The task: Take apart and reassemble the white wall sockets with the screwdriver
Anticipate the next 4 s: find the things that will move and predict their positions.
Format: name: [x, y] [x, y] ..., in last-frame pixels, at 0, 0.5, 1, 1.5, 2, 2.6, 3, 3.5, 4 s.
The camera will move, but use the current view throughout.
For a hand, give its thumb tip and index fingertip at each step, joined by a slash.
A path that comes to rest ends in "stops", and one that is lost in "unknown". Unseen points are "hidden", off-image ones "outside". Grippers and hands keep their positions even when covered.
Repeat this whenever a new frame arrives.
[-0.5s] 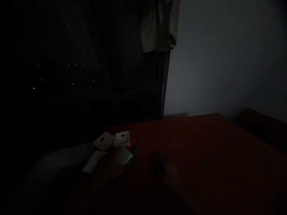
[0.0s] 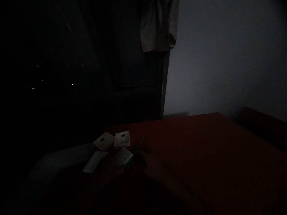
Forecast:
green-handled screwdriver: [135, 153] [144, 150] [165, 149] [170, 149] [172, 150] [175, 149] [183, 145] [181, 147] [179, 151]
white five-hole wall socket: [123, 158] [126, 156] [137, 157] [158, 162] [157, 161] [157, 161] [157, 161] [157, 161] [157, 164]
white square socket cover frame: [123, 158] [126, 156] [138, 157] [160, 162] [159, 161] [159, 161] [159, 161] [159, 161] [161, 164]
white socket back box: [122, 139] [122, 139] [122, 139] [122, 139] [124, 138] [137, 137] [169, 143] [172, 152] [169, 157]
left hand: [126, 153]/[123, 148] [128, 154]/[126, 148] [137, 161]/[135, 150] [154, 177]/[157, 152] [128, 147]/[129, 140] [138, 143]/[142, 141] [171, 154]/[176, 152] [172, 169]/[171, 153] [154, 180]/[156, 154]
right hand: [140, 163]/[134, 152] [138, 156]/[140, 156] [166, 156]/[163, 153] [171, 156]/[170, 148] [174, 156]/[172, 150] [177, 154]/[175, 148] [184, 149]/[182, 144] [181, 154]/[180, 145] [180, 159]/[177, 149]

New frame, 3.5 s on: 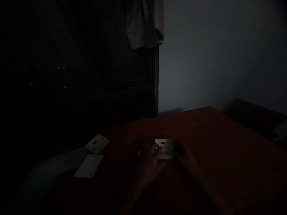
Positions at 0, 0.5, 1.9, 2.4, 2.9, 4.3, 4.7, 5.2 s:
green-handled screwdriver: [173, 143] [171, 147] [172, 149] stops
white five-hole wall socket: [139, 155] [148, 163] [147, 164] [147, 165] [147, 165] [145, 167] [145, 164] [147, 165]
white square socket cover frame: [139, 155] [149, 163] [148, 163] [148, 164] [148, 164] [140, 153] [146, 163] [148, 164]
white socket back box: [164, 149] [161, 154] stops
left hand: [165, 166]/[164, 150] [148, 177]/[150, 152] [149, 178]/[149, 153] [149, 178]/[149, 154] [149, 178]/[149, 154] [140, 158]/[138, 144] [146, 177]/[147, 152] [147, 178]/[149, 153]
right hand: [174, 150]/[173, 142] [173, 155]/[170, 145] [174, 156]/[173, 148] [174, 157]/[173, 148] [175, 156]/[174, 148] [173, 157]/[171, 149] stops

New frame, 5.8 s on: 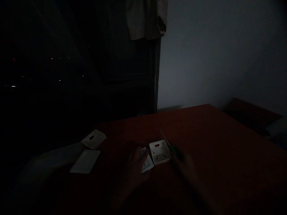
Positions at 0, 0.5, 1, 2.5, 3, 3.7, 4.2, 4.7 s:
green-handled screwdriver: [171, 146] [175, 149] [175, 187] [173, 182] [174, 180] [173, 144] [166, 148] [166, 149]
white five-hole wall socket: [145, 162] [144, 162] [145, 162] [143, 163] [143, 163] [144, 162] [144, 158] [156, 160]
white square socket cover frame: [146, 161] [145, 161] [145, 161] [137, 141] [140, 140] stops
white socket back box: [160, 152] [160, 152] [160, 152] [160, 152] [160, 152] [160, 152] [159, 157] [159, 161]
left hand: [146, 171]/[149, 150] [147, 172]/[148, 150] [148, 171]/[147, 150] [137, 148]/[140, 132] [136, 148]/[142, 136] [145, 175]/[142, 150] [147, 170]/[143, 147] [158, 172]/[159, 149]
right hand: [172, 153]/[170, 146] [176, 158]/[174, 150] [182, 198]/[174, 181] [177, 191]/[170, 179] [179, 189]/[174, 178] [173, 148]/[171, 143] [166, 155]/[164, 146] [166, 154]/[162, 150]

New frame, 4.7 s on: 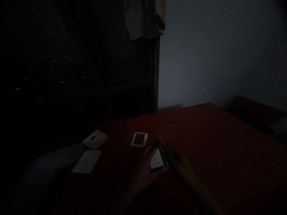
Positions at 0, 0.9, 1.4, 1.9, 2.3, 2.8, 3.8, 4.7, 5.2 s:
left hand: [159, 172]/[159, 149] [160, 169]/[161, 150] [160, 169]/[160, 150] [160, 171]/[159, 150] [129, 161]/[131, 154] [112, 171]/[116, 167] [159, 157]/[161, 158] [162, 155]/[163, 158] [162, 156]/[163, 158]

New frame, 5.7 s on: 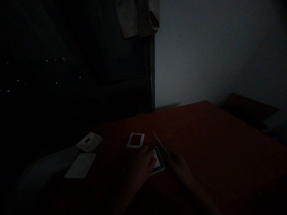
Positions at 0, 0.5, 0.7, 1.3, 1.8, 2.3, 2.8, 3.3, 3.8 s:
green-handled screwdriver: [165, 149] [165, 149] [164, 149] [174, 139] [171, 142] [169, 145] [165, 143] [163, 141] [163, 139]
left hand: [154, 159]/[156, 156] [155, 162]/[161, 160] [156, 162]/[162, 160] [156, 172]/[153, 149] stops
right hand: [164, 154]/[161, 150] [164, 155]/[161, 150] [164, 155]/[161, 150] [184, 143]/[179, 131] [173, 137]/[173, 134] [171, 140]/[170, 136] [166, 145]/[163, 137] [161, 142]/[159, 136] [159, 137]/[160, 131]

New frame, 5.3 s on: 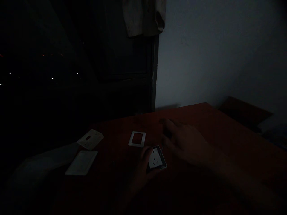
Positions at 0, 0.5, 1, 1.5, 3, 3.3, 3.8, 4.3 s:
right hand: [165, 137]/[160, 126] [163, 140]/[155, 126] [163, 135]/[160, 122] [164, 138]/[156, 122] [163, 136]/[159, 123] stops

